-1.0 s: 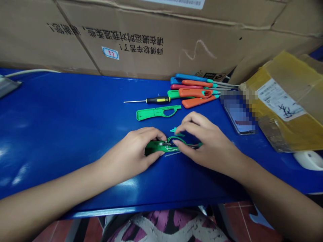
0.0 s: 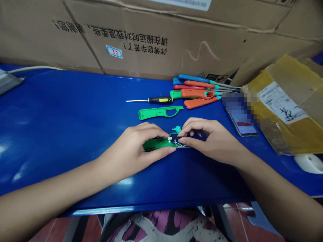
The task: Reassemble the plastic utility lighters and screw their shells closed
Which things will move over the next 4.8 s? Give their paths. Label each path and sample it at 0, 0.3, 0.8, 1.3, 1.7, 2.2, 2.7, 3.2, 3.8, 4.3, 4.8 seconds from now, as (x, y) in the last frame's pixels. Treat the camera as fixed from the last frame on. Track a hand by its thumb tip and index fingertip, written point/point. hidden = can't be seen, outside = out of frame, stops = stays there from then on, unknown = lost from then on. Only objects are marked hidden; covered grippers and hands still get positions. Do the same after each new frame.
green lighter shell half with metal nozzle: (163, 143) (164, 141) (169, 137) stops
black piezo igniter with white wires: (174, 139) (174, 143) (174, 147) (174, 147) (171, 148) (171, 148) (171, 148) (171, 148) (171, 148) (171, 145) (170, 145)
left hand: (172, 149)/(172, 141) (169, 148)/(174, 146) (170, 150)/(176, 149) (171, 153)/(176, 145) (171, 150)/(174, 149) (171, 151)/(173, 149) (170, 151)/(171, 150) (169, 151)/(171, 151) (170, 151)/(172, 150) (170, 148)/(171, 147) (170, 148)/(170, 147)
right hand: (179, 140)/(179, 141) (181, 144)/(181, 145) (182, 148)/(180, 151) (181, 149)/(181, 152) (182, 142)/(174, 139) (178, 144)/(174, 147) (178, 149)/(175, 149) (178, 147)/(174, 148) (177, 146)/(177, 149) (177, 142)/(177, 145) (177, 141)/(177, 143)

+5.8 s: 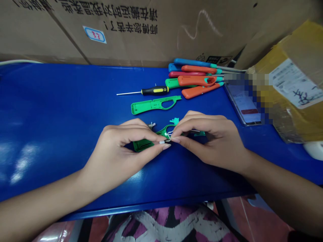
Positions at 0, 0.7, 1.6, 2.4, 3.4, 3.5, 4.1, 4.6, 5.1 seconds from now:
left hand: (166, 145)/(165, 145) (165, 145)/(165, 144) (165, 145)/(164, 144) (165, 144)/(164, 145) (163, 150)/(164, 150) (163, 150)/(165, 150) (165, 150)/(168, 149) (164, 153)/(164, 153) (166, 149)/(165, 148)
right hand: (176, 137)/(174, 143) (175, 138)/(175, 143) (174, 139)/(173, 142) (176, 137)/(173, 144) (179, 140)/(173, 149) (179, 141)/(173, 149) (180, 144)/(173, 147) (190, 161)/(172, 152) (181, 148)/(172, 145)

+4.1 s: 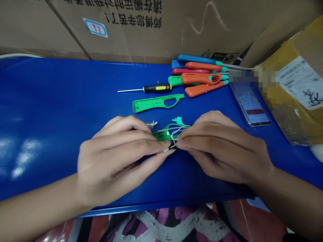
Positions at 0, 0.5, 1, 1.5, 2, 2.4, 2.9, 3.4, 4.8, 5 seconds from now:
black piezo igniter with white wires: (171, 147) (171, 149) (170, 145) (168, 131) (170, 132) (169, 134) (170, 129) (170, 132) (166, 131) (167, 131)
left hand: (168, 151)/(171, 150) (167, 154)/(167, 155) (169, 150)/(168, 149) (167, 139)/(168, 133) (165, 141)/(177, 136) (167, 142)/(177, 137) (164, 133)/(169, 134) (165, 140)/(173, 135) (161, 145)/(166, 136) (161, 145)/(165, 136)
right hand: (184, 145)/(177, 149) (196, 164)/(175, 154) (185, 150)/(175, 147) (178, 134)/(173, 131) (182, 133)/(173, 137) (180, 133)/(171, 135) (180, 130)/(173, 133) (175, 136)/(168, 133) (169, 132)/(170, 131) (170, 130)/(173, 132)

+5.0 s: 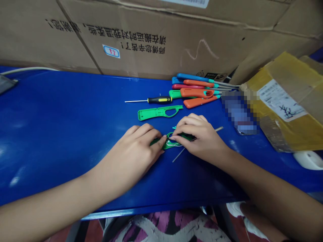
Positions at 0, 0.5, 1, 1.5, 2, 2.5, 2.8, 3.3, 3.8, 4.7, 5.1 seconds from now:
left hand: (164, 149)/(167, 141) (160, 149)/(170, 136) (164, 149)/(174, 136) (159, 149)/(172, 140) (160, 149)/(172, 139) (162, 148)/(172, 139) (161, 148)/(172, 139) (162, 147)/(171, 139) (168, 149)/(174, 141) (166, 149)/(172, 144) (167, 148)/(170, 142)
right hand: (171, 136)/(174, 138) (174, 138)/(174, 137) (180, 137)/(175, 141) (192, 147)/(192, 145) (199, 142)/(193, 141) (200, 144)/(191, 141) (202, 142)/(191, 143) (201, 146)/(190, 144) (182, 146)/(180, 143) (183, 144)/(182, 146) (184, 143)/(184, 145)

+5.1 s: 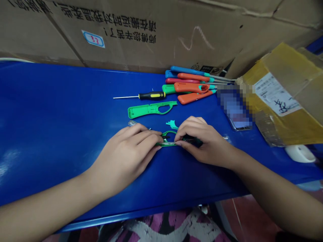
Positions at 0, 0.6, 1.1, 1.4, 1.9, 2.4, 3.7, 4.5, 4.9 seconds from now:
small teal plastic trigger: (172, 124) (172, 124) (176, 126) (175, 134) (182, 130) (171, 137) (170, 139) stops
left hand: (160, 148)/(162, 142) (160, 149)/(162, 144) (160, 148)/(164, 141) (159, 147)/(168, 139) (160, 148)/(167, 141) (161, 148)/(166, 140) (162, 149)/(168, 135) stops
right hand: (178, 142)/(178, 145) (176, 143)/(176, 142) (177, 130)/(172, 126) (178, 140)/(172, 133) (180, 135)/(175, 131) (175, 144)/(168, 138) (174, 139)/(173, 140) (171, 137)/(173, 141) (171, 137)/(172, 141)

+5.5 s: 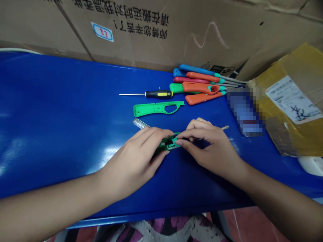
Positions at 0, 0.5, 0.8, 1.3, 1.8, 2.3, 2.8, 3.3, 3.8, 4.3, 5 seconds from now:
left hand: (167, 149)/(176, 138) (163, 148)/(173, 134) (163, 149)/(177, 134) (164, 150)/(180, 137) (163, 150)/(179, 139) (170, 149)/(174, 139) (169, 143)/(176, 135) (166, 149)/(174, 132) (150, 160)/(170, 141) (152, 161)/(171, 141) (151, 135)/(154, 126)
right hand: (177, 140)/(177, 144) (183, 144)/(183, 133) (182, 145)/(183, 139) (186, 144)/(184, 148) (181, 145)/(186, 134) (175, 148)/(175, 144) (175, 146)/(173, 137) (186, 136)/(181, 130) (185, 134)/(188, 138) (183, 139)/(184, 141) (181, 144)/(178, 139)

